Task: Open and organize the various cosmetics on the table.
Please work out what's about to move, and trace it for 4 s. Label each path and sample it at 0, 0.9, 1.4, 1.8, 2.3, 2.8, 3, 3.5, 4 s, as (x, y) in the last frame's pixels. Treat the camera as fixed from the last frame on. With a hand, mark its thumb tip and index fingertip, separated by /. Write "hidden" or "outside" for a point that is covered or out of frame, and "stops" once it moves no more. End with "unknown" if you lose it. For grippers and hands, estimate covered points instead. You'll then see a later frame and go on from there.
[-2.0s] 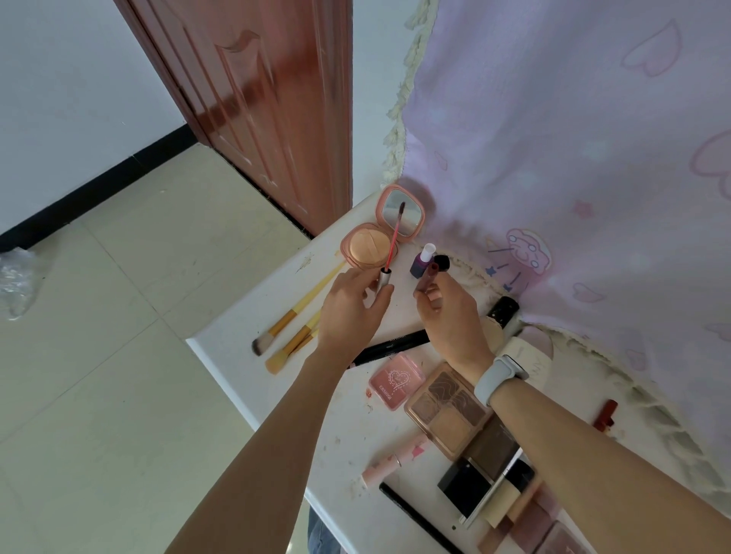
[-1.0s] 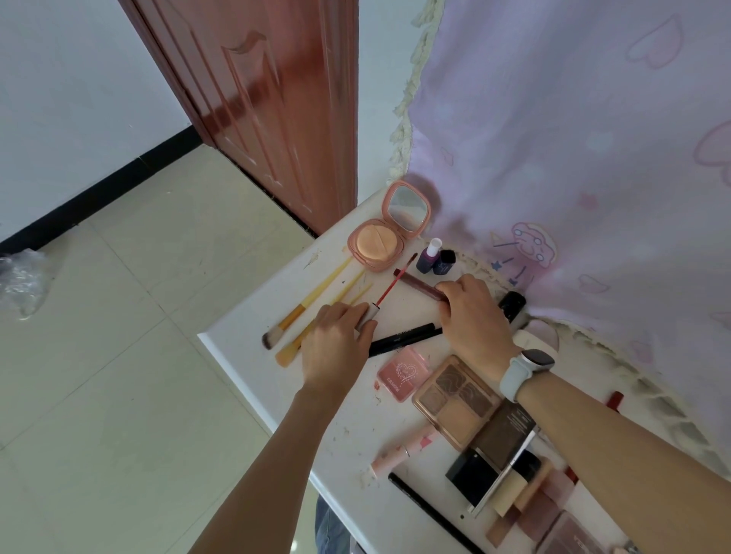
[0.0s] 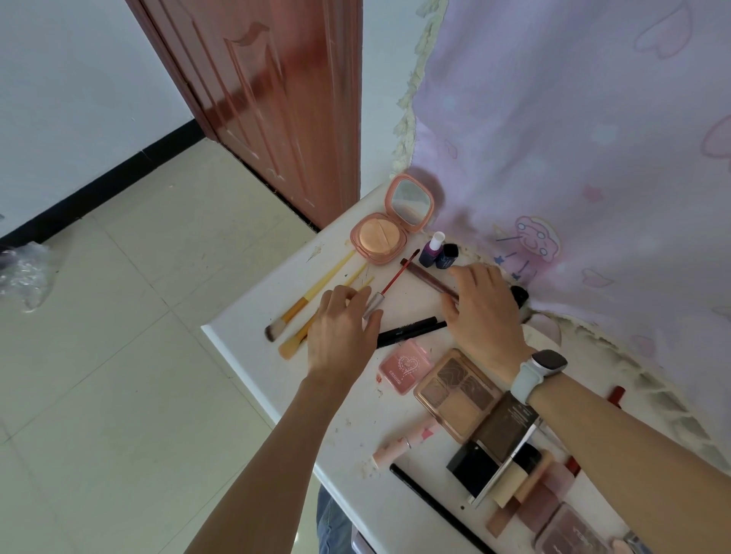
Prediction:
black eyeliner pen with white lettering: (410, 334) (363, 374) (366, 404) (362, 411) (362, 342) (334, 363) (319, 367) stops
short black eyeliner cap: hidden hidden hidden hidden hidden hidden hidden (345, 354) (327, 365)
thin black eyeliner with pink band: (410, 327) (410, 327) (410, 327) (410, 327) (410, 327) (410, 327) (396, 339) (402, 331) (404, 385)
left hand: (375, 309)/(365, 288) (367, 362)/(366, 351) (367, 392)/(374, 381) (372, 396)/(372, 383) (271, 407)/(290, 355) (342, 379)/(345, 366) (350, 366)/(354, 362) (348, 359)/(338, 351) (378, 404)/(376, 405)
right hand: (447, 296)/(451, 279) (388, 364)/(376, 344) (390, 372)/(384, 372) (387, 368)/(382, 378) (415, 320)/(405, 315) (373, 333)/(364, 323) (396, 334)/(391, 330) (410, 326)/(405, 321) (397, 394)/(389, 392)

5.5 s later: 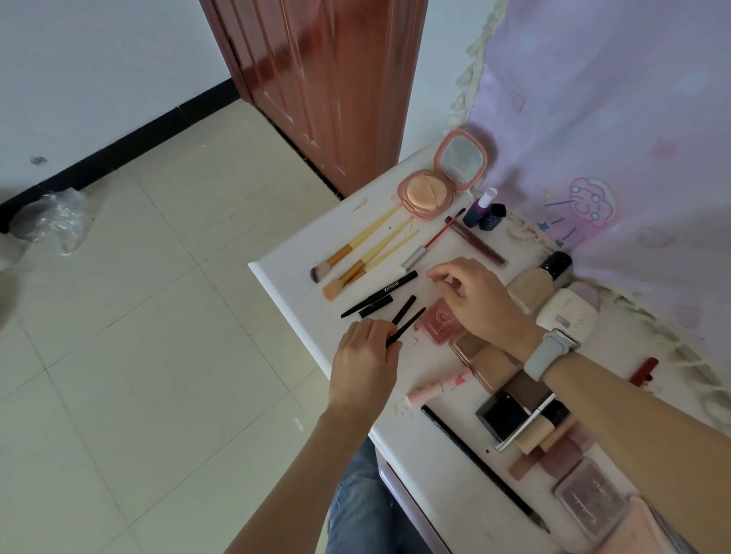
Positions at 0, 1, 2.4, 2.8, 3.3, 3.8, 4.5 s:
thin black eyeliner with pink band: (404, 327) (397, 297) (381, 306) stops
pink blush compact with clear lid: (437, 321) (434, 324) (379, 374) (367, 351) (367, 339) (372, 334) (372, 334)
brown contour palette with clear lid: (484, 359) (484, 359) (484, 359) (484, 359) (484, 359) (475, 353) (501, 351)
left hand: (393, 348)/(392, 336) (377, 323)/(374, 310) (366, 353)/(384, 356) (371, 360)/(346, 329) (362, 364)/(338, 332) (389, 389)/(380, 363) (409, 378)/(412, 357)
right hand: (437, 282)/(426, 272) (417, 324)/(435, 285) (415, 334)/(408, 327) (409, 316)/(403, 305) (408, 307)/(397, 302) (470, 356)/(483, 328) (477, 366)/(489, 307)

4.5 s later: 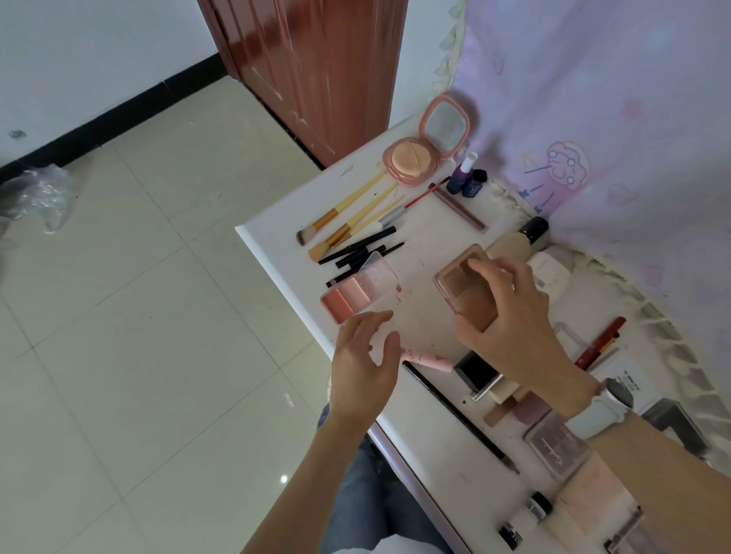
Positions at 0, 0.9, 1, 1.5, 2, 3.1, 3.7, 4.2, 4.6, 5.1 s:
brown contour palette with clear lid: (471, 288) (333, 366) (328, 376) (336, 381) (365, 364) (400, 339) stops
rounded beige foundation bottle: (508, 248) (508, 248) (508, 248) (508, 248) (508, 248) (501, 248) (494, 262) (481, 247) (470, 236) (460, 238)
black foundation cap with applicator: (533, 230) (533, 230) (533, 230) (533, 230) (533, 230) (535, 227) (515, 239) (511, 238) (504, 224) (495, 228)
left hand: (391, 332)/(394, 312) (331, 343)/(366, 340) (317, 343)/(358, 343) (302, 346)/(333, 357) (372, 374)/(335, 332) (380, 278)/(369, 252) (487, 258)/(462, 246) (479, 262)/(463, 234) (474, 255)/(468, 230) (463, 255)/(456, 224)
right hand: (455, 319)/(467, 264) (352, 385)/(339, 340) (357, 372)/(340, 332) (408, 335)/(398, 330) (430, 302)/(424, 299) (475, 272)/(488, 251) (526, 239)/(511, 216) (521, 211)/(523, 237) (513, 210)/(504, 211) (506, 203)/(506, 199)

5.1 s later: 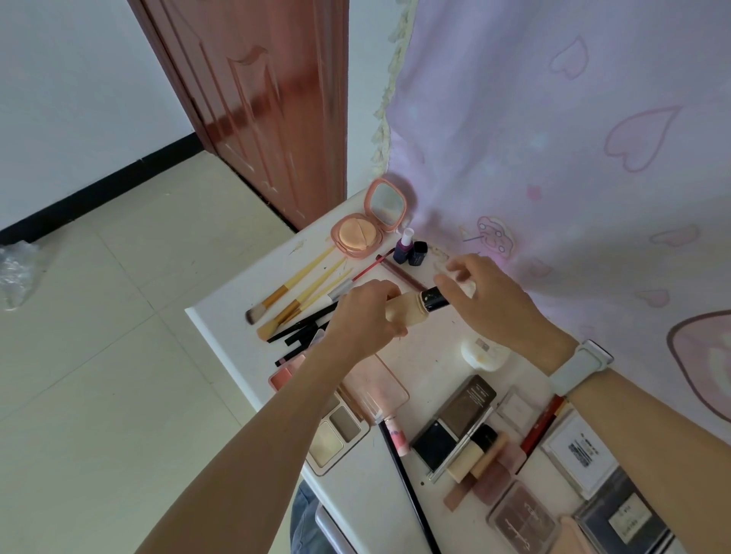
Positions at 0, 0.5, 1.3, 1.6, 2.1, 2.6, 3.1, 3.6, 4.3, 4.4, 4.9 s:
rounded beige foundation bottle: (403, 310) (400, 306) (391, 298) (391, 296) (389, 296) (381, 292) (387, 297) (377, 285) (394, 294) (390, 291) (380, 298)
black foundation cap with applicator: (435, 298) (435, 292) (455, 274) (454, 273) (457, 268) (459, 273) (452, 270) (490, 256) (460, 281) (451, 281) (421, 290)
left hand: (408, 326)/(400, 295) (405, 323)/(395, 294) (392, 315)/(382, 289) (392, 314)/(382, 287) (390, 313)/(380, 285) (385, 310)/(376, 284) (387, 313)/(380, 285) (386, 303)/(370, 277) (399, 311)/(391, 284) (394, 308)/(381, 282) (388, 308)/(369, 285)
right hand: (439, 277)/(442, 271) (440, 286)/(436, 276) (465, 274)/(450, 258) (463, 272)/(449, 257) (467, 269)/(453, 250) (474, 275)/(452, 257) (468, 269)/(446, 261) (504, 261)/(494, 244) (464, 293)/(452, 277) (453, 293)/(445, 278) (413, 301)/(417, 286)

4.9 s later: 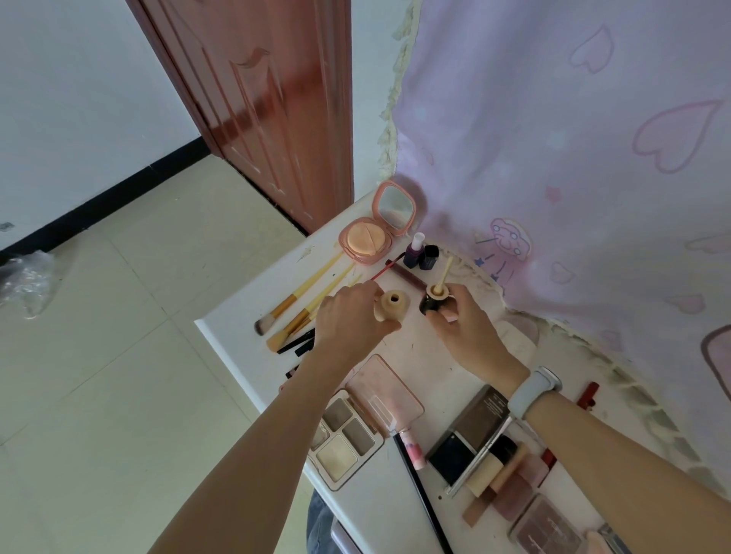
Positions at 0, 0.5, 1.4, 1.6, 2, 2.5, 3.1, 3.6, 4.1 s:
black foundation cap with applicator: (434, 298) (423, 313) (417, 325) stops
white oval cosmetic bottle: (515, 342) (515, 342) (515, 342) (515, 342) (507, 366) (525, 394) (529, 444) (517, 418) (495, 408)
pale lilac rounded bottle cap: (524, 328) (524, 328) (524, 328) (518, 325) (504, 320) (485, 313) (502, 369) (509, 355) (503, 370)
left hand: (399, 315)/(379, 292) (392, 312)/(378, 291) (378, 314)/(367, 283) (372, 322)/(365, 297) (371, 340)/(374, 319) (469, 370)/(477, 368) (504, 419)/(464, 337) (503, 396)/(461, 349) (498, 413)/(457, 352)
right hand: (426, 308)/(429, 292) (414, 321)/(421, 305) (454, 342)/(456, 313) (474, 346)/(489, 314) (493, 352)/(495, 335) (500, 340)/(497, 305) (491, 343)/(512, 384) (509, 340)/(490, 335) (494, 338)/(481, 352)

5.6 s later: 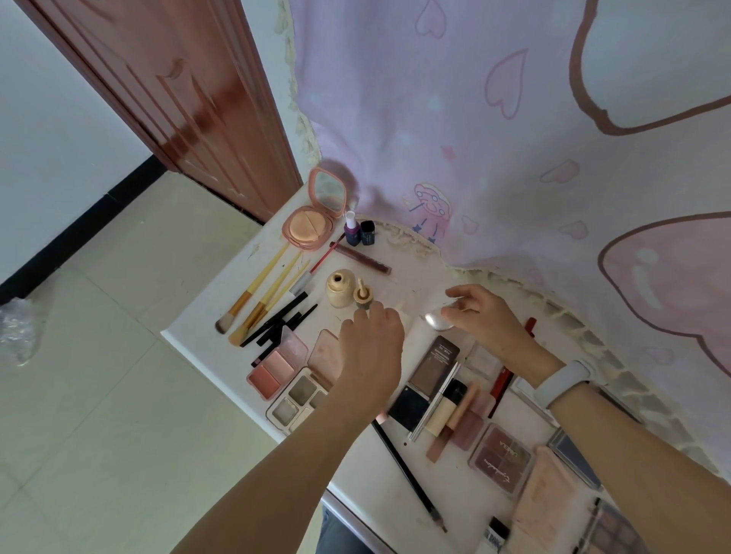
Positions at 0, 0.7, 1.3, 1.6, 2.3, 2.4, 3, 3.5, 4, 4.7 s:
white oval cosmetic bottle: (403, 321) (396, 321) (382, 329) stops
pale lilac rounded bottle cap: (439, 320) (413, 342) stops
square brown foundation pump bottle: (434, 366) (434, 366) (446, 349) (440, 360) (394, 442) (409, 449) (453, 474) (414, 300) (413, 239) (406, 246)
square black bottle cap: (408, 408) (408, 408) (397, 405) (408, 360) (428, 435) (444, 441) (521, 445) (493, 323) (451, 286) (427, 262)
left hand: (399, 336)/(385, 315) (394, 330)/(387, 312) (329, 388)/(332, 367) (349, 400)/(350, 372) (422, 464)/(423, 446) (438, 460)/(433, 436) (501, 504)/(462, 457) (431, 307)/(422, 282) (421, 255)/(405, 232) (400, 243)/(403, 218)
right hand: (438, 308)/(441, 291) (423, 329)/(419, 311) (430, 405)/(411, 399) (418, 370)/(404, 341) (427, 412)/(418, 387) (440, 414)/(432, 402) (515, 416)/(508, 405) (491, 329)/(489, 306) (448, 296)/(458, 280) (430, 278)/(434, 255)

